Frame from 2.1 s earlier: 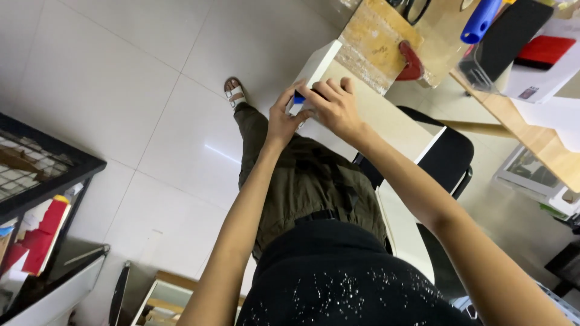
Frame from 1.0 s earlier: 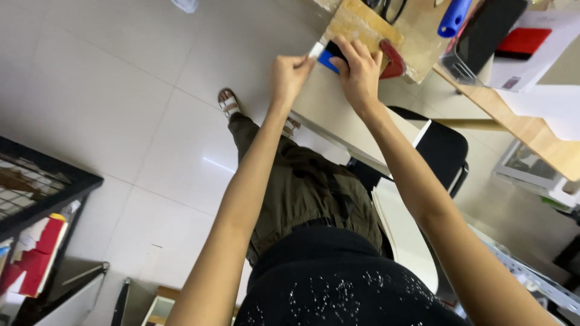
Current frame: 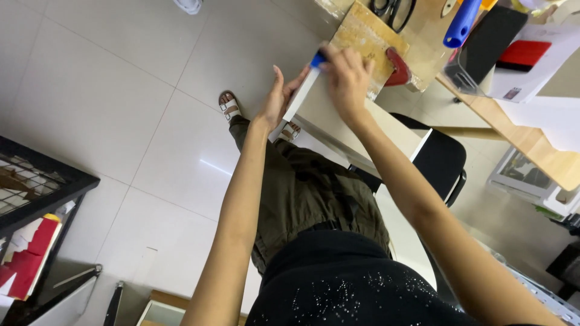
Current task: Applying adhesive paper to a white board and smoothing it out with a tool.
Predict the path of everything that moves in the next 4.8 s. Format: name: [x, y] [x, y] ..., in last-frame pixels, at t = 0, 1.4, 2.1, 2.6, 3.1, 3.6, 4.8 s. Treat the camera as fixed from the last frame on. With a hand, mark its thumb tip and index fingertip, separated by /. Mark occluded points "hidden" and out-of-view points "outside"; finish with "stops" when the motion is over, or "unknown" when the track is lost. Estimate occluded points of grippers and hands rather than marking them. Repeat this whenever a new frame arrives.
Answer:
blue and black squeegee: [320, 60] [363, 34] stops
paint roller with blue handle: [463, 21] [463, 21] [463, 21] outside outside outside outside
left hand: [274, 66]/[312, 67] [300, 55]/[307, 56] outside outside outside outside [358, 142]/[357, 150]
right hand: [331, 67]/[317, 57] [363, 54]/[367, 26] [358, 150]/[369, 102] outside outside outside [560, 31]/[542, 18]

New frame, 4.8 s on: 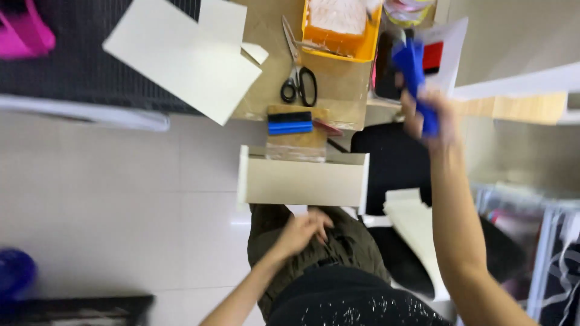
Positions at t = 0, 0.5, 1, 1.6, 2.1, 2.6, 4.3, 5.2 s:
paint roller with blue handle: [410, 62] [416, 264] [376, 200] [239, 201] [239, 201] [239, 201] [357, 113] outside
white wooden drawer: [304, 181] [283, 174] [254, 169] [259, 177] [203, 168] [199, 164] [261, 168] [262, 161]
white paper sheet: [181, 56] [181, 56] [181, 56] [197, 67] [249, 193] [252, 185] [234, 95] [234, 95]
left hand: [326, 217]/[330, 221] [317, 205]/[337, 200] [291, 208]/[308, 196] [283, 209]/[304, 201] [285, 198]/[299, 195] [287, 197]/[300, 195] [283, 200]/[304, 192] [285, 201]/[294, 189]
right hand: [417, 91]/[403, 80] [417, 214]/[398, 197] [368, 120]/[377, 88] [231, 90]/[258, 58] [291, 187]/[287, 169] [296, 184]/[292, 168] [363, 75]/[370, 58] [280, 225]/[253, 215]

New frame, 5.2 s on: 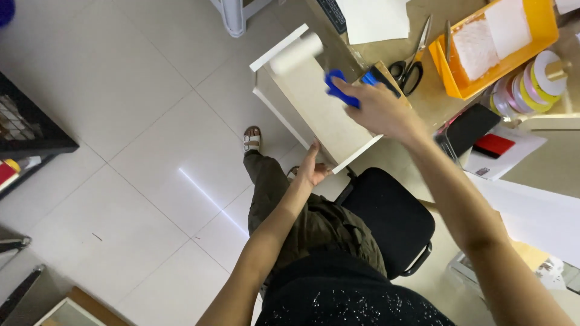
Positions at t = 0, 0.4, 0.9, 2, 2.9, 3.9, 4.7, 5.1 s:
paint roller with blue handle: [336, 82] [332, 85] [303, 76] [401, 189] [400, 173] [331, 72] [323, 76] [391, 180]
right hand: [348, 116]/[332, 91] [346, 108]/[330, 85] [322, 118]/[307, 89] [408, 214]/[395, 189] [411, 203]/[400, 175] [346, 105]/[329, 77] [348, 107]/[327, 76] [410, 205]/[394, 174]

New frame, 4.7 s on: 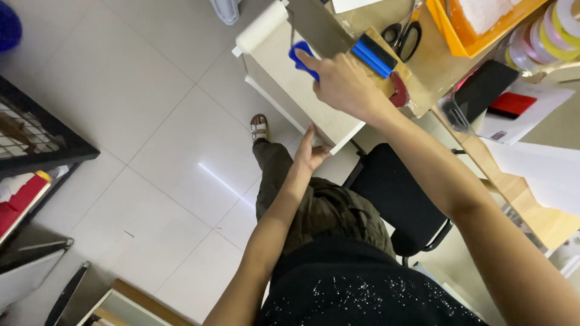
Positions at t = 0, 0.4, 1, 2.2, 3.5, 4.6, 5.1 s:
paint roller with blue handle: [303, 55] [388, 157] [451, 48] stops
white wooden drawer: [299, 86] [299, 80] [302, 88] [314, 98] [295, 83] stops
white adhesive paper sheet: hidden [405, 252] [405, 252] [420, 287] [461, 270] [376, 37] outside
left hand: [311, 123]/[321, 127] [309, 122]/[319, 127] [302, 112]/[311, 123] [301, 109]/[285, 71] [400, 246]/[399, 218] [298, 71]/[289, 80] [279, 67]/[270, 63]
right hand: [329, 86]/[303, 55] [406, 182]/[387, 151] [399, 89]/[417, 74] [388, 275]/[411, 300] [405, 314]/[401, 312] [418, 142]/[419, 143] [404, 108]/[403, 111]

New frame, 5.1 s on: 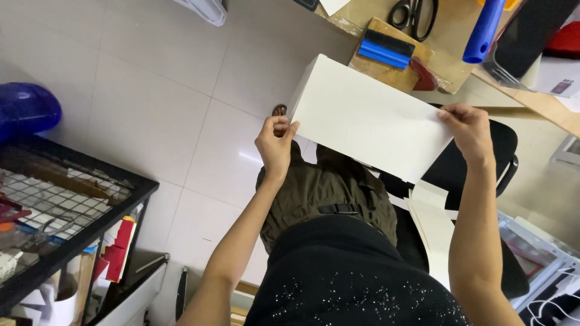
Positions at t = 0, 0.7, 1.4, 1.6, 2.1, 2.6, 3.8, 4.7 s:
white adhesive paper sheet: [370, 118] [364, 121] [364, 121] [360, 120] [352, 121] [355, 122] [381, 134] [388, 128]
left hand: [297, 123]/[288, 121] [292, 123]/[288, 117] [291, 122]/[288, 117] [290, 122]/[288, 117] [292, 126]/[285, 118] [295, 123]/[289, 124] [317, 128]/[308, 133] [318, 126]/[310, 133]
right hand: [439, 112]/[438, 115] [429, 120]/[428, 123] [428, 120]/[427, 123] [422, 116]/[424, 118] [327, 77]/[336, 69] [329, 69]/[332, 75] [350, 77]/[354, 83] [345, 71]/[353, 82]

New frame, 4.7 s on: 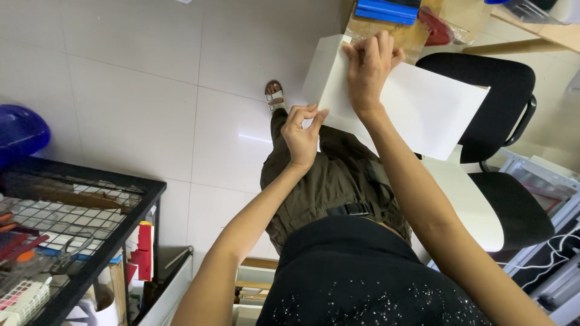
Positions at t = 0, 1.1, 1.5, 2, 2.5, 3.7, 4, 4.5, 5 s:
blue and black squeegee: [387, 8] [387, 8] [387, 8] [387, 8] [387, 8] [387, 8] [387, 8] outside [448, 98]
white adhesive paper sheet: [406, 101] [402, 103] [402, 106] [402, 106] [402, 112] [414, 111] [410, 106] [406, 103] [406, 103]
left hand: [326, 112]/[317, 122] [331, 84]/[310, 68] [317, 104]/[305, 61] [318, 132]/[310, 83] [185, 28]/[170, 10] outside outside outside [373, 47]/[354, 57]
right hand: [347, 42]/[358, 54] [363, 47]/[356, 32] [362, 46]/[355, 33] [359, 41]/[355, 30] [361, 40]/[364, 32] [427, 49]/[430, 45] [409, 46]/[419, 35] [386, 1]/outside [453, 97]/[486, 92]

